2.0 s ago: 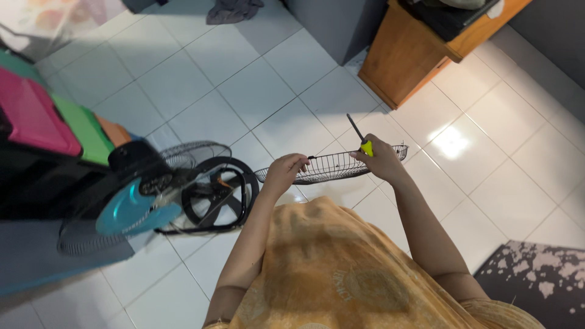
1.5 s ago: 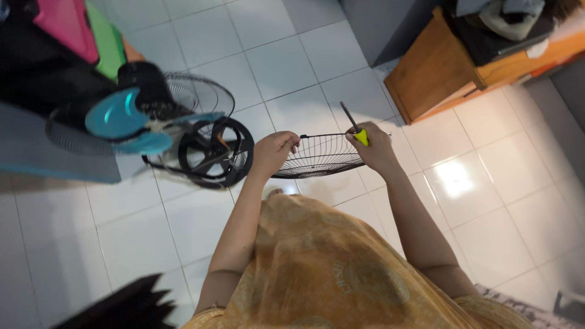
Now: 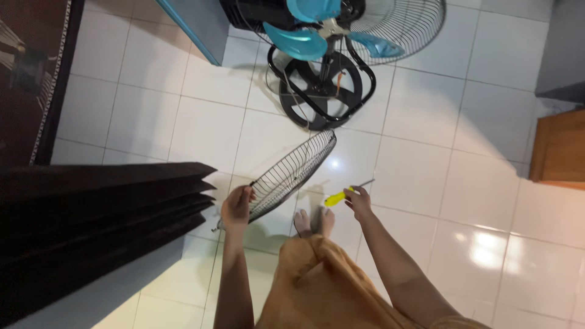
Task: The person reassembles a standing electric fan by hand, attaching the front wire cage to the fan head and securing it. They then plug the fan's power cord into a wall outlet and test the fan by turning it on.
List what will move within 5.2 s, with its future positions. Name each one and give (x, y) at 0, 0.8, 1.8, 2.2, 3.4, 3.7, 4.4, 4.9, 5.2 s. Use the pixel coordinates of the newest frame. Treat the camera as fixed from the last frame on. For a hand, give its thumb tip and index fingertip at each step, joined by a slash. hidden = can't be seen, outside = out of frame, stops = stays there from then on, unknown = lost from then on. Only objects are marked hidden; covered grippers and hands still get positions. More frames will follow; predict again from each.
black wire front fan cage: (283, 179) (288, 163) (290, 171) (293, 172) (296, 198) (304, 214) (318, 223) (306, 192) (306, 171)
yellow-handled screwdriver: (343, 195) (331, 177) (326, 174) stops
left hand: (249, 188)/(252, 190) (252, 175)/(255, 176) (251, 190)/(254, 190) (254, 190)/(257, 190) (263, 203)/(266, 205) (265, 215)/(268, 219) (278, 216)/(281, 214) (267, 176)/(267, 170) (265, 148)/(263, 142)
right hand: (343, 187)/(349, 184) (330, 172)/(336, 173) (327, 170)/(330, 172) (326, 172)/(329, 170) (340, 169)/(339, 165) (349, 188)/(347, 188) (381, 211)/(378, 212) (380, 183)/(377, 182) (383, 167)/(379, 166)

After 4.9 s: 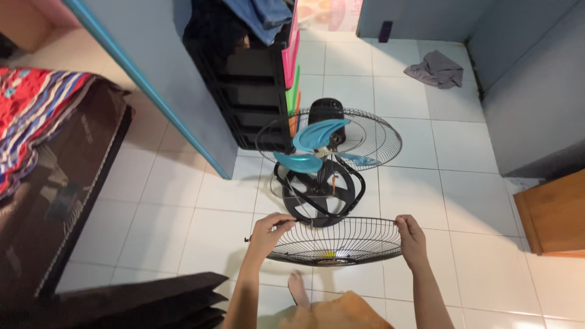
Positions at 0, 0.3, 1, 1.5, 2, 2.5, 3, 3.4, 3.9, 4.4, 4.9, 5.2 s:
black wire front fan cage: (333, 241) (329, 214) (339, 179) (344, 157) (339, 148) (337, 150) (338, 146) (337, 150) stops
left hand: (293, 225)/(292, 220) (290, 193)/(288, 189) (307, 152)/(306, 147) (319, 128)/(314, 124) (324, 113)/(318, 110) (329, 112)/(319, 111) (331, 111)/(314, 111) (333, 109)/(318, 109) (333, 109)/(317, 108) (335, 108)/(327, 107) (332, 112)/(325, 113) (330, 109)/(322, 113)
right hand: (399, 219)/(395, 222) (396, 200)/(393, 203) (409, 171)/(408, 167) (413, 142)/(413, 137) (406, 136)/(405, 131) (406, 138)/(407, 133) (408, 137)/(409, 133) (407, 137)/(407, 134) (409, 133)/(409, 131) (407, 136)/(404, 136) stops

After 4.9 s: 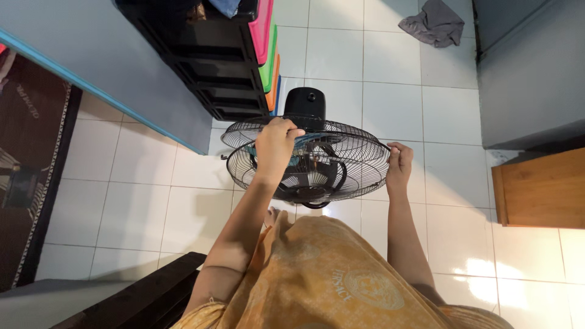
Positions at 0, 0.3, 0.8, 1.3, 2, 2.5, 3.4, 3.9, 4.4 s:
left hand: (302, 130)/(294, 131) (300, 127)/(291, 131) (297, 130)/(291, 131) (295, 128)/(281, 126) (266, 137)/(261, 134) (266, 141)/(259, 139) (266, 137)/(263, 133) (269, 142)/(271, 132) (365, 167)/(374, 155)
right hand: (394, 148)/(390, 146) (395, 148)/(390, 147) (392, 153)/(388, 152) (398, 155)/(392, 154) (391, 163)/(387, 159) (389, 162)/(387, 155) (391, 158)/(387, 157) (393, 158)/(390, 156) (387, 164)/(386, 160)

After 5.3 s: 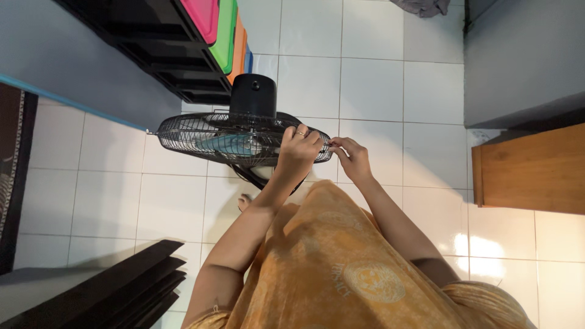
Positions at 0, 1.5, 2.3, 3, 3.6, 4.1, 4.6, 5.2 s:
black wire front fan cage: (243, 147) (245, 148) (242, 150) (235, 153) (212, 160) (191, 148) (195, 147) (194, 145)
black standing fan with blue blades: (251, 124) (253, 124) (248, 126) (237, 130) (212, 134) (177, 120) (166, 119) (155, 117)
left hand: (315, 144)/(317, 143) (324, 144)/(324, 143) (318, 143)/(319, 142) (311, 146)/(311, 140) (250, 153)/(252, 142) (226, 146)/(228, 133) (176, 134)/(170, 125) (175, 137)/(174, 128)
right hand: (332, 148)/(332, 141) (332, 145)/(333, 148) (327, 149)/(325, 147) (321, 147)/(321, 140) (289, 149)/(289, 144) (265, 146)/(262, 135) (210, 135)/(204, 127) (220, 132)/(208, 126)

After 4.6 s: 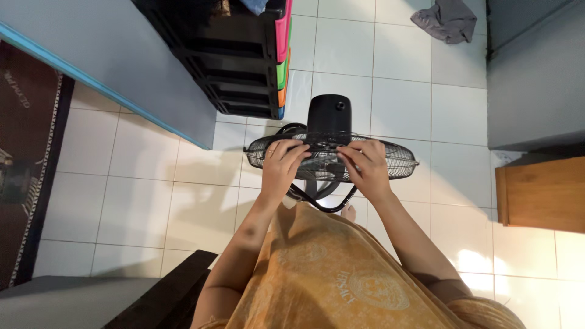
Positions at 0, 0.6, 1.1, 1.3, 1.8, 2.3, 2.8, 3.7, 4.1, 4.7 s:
black standing fan with blue blades: (329, 142) (322, 140) (319, 140) (324, 142) (329, 140) (329, 141) (317, 135) (318, 138) (317, 137) (313, 133)
left hand: (307, 154)/(306, 146) (302, 156)/(307, 148) (297, 156)/(304, 147) (298, 159)/(304, 149) (258, 154)/(260, 148) (261, 154)/(262, 150) (259, 160)/(263, 159) (258, 159)/(263, 158) (257, 157)/(262, 158) (250, 158)/(256, 157)
right hand: (340, 156)/(341, 149) (347, 153)/(342, 147) (329, 159)/(328, 147) (324, 158)/(320, 149) (321, 149)/(322, 148) (320, 150)/(321, 149) (317, 149)/(317, 149) (240, 166)/(294, 174) (244, 160)/(294, 173) (241, 152)/(284, 172)

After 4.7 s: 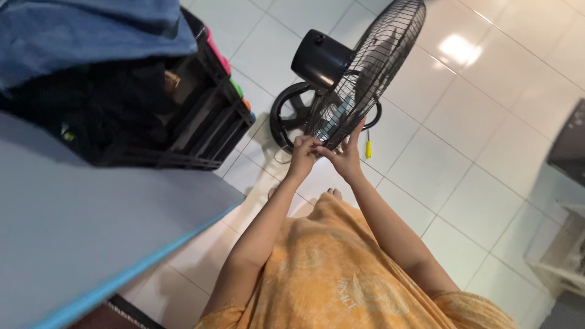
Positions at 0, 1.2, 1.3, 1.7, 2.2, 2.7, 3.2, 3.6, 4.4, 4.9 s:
black wire front fan cage: (378, 78) (377, 84) (376, 82) (375, 84) (373, 85) (368, 84) (370, 83) (369, 83) (364, 79) (365, 84)
black standing fan with blue blades: (343, 75) (341, 80) (340, 78) (338, 76) (337, 76) (334, 75) (335, 73) (335, 73) (330, 71) (329, 77)
left hand: (315, 152)/(320, 145) (318, 154)/(320, 148) (317, 154)/(320, 147) (317, 159)/(314, 146) (310, 150)/(307, 141) (316, 147)/(314, 147) (318, 146)/(311, 146) (317, 147)/(310, 148) (311, 152)/(310, 143) (310, 153)/(312, 148)
right hand: (320, 150)/(365, 120) (319, 153)/(367, 126) (317, 151)/(366, 124) (315, 146)/(364, 125) (314, 146)/(365, 124) (314, 145)/(360, 123) (313, 145)/(359, 126) (312, 145)/(357, 125) (316, 142)/(314, 136) (316, 148)/(310, 142)

